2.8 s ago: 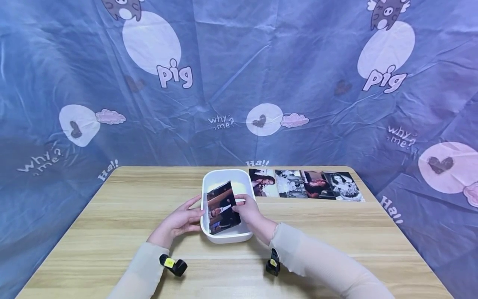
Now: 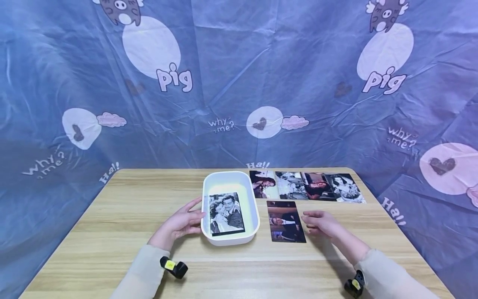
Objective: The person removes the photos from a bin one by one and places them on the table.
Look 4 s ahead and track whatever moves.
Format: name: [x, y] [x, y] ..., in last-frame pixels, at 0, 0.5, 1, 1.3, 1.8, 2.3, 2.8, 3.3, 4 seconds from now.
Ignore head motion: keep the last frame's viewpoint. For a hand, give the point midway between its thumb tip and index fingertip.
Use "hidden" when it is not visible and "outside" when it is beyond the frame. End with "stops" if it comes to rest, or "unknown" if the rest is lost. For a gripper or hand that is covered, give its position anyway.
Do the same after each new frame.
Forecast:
black-and-white photo of a couple: [226, 213] [226, 213] [226, 213] [225, 212] [223, 210] [222, 211] [223, 209] [223, 205] [286, 198]
right hand: [310, 219] [281, 185] [242, 197] [236, 206] [235, 210] [237, 210] [239, 206] [240, 201] [304, 197]

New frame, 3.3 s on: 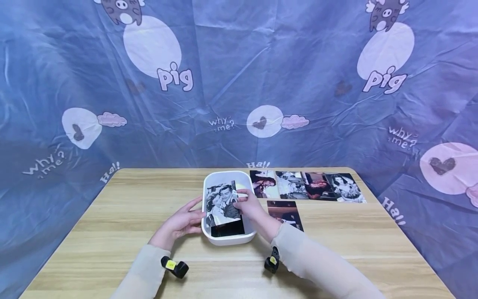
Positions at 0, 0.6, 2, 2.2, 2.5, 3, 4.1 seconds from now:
black-and-white photo of a couple: [223, 204] [286, 197] [321, 221] stops
dark photo of a figure in golden tones: [228, 228] [228, 228] [228, 228] [228, 228] [228, 228] [228, 228] [221, 209]
right hand: [240, 200] [304, 197] [345, 216] unknown

